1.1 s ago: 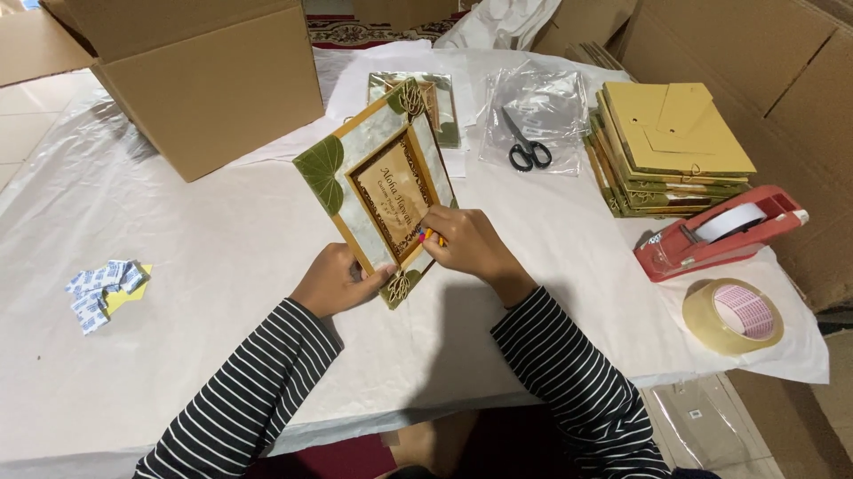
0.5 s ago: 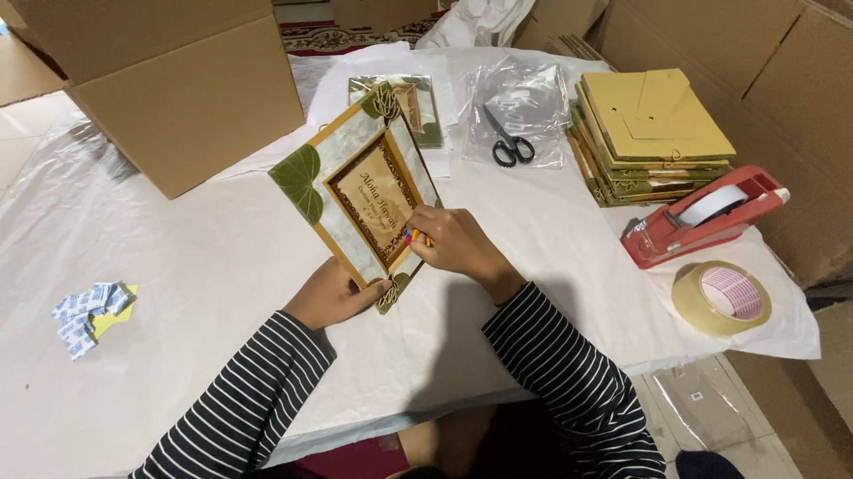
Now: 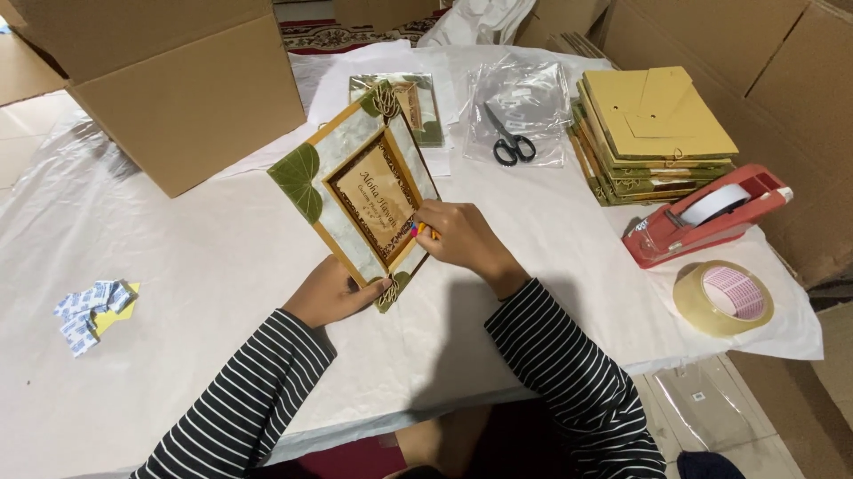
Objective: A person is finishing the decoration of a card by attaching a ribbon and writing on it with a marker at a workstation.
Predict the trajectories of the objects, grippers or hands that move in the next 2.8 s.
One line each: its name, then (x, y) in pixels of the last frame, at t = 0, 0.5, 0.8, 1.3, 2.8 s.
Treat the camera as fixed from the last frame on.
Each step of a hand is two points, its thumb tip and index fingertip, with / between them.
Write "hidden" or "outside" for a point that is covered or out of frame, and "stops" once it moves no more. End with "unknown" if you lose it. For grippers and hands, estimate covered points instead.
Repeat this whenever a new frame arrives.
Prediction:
small orange and pink marker: (426, 230) (421, 232) (414, 243) stops
left hand: (390, 279)/(395, 261) (390, 279)/(375, 288) (384, 278)/(371, 284) (390, 275)/(381, 278) (388, 283)/(390, 272)
right hand: (426, 227)/(419, 228) (423, 228)/(415, 230) (412, 241)/(408, 242) (419, 234)/(414, 237) (413, 240)/(406, 238)

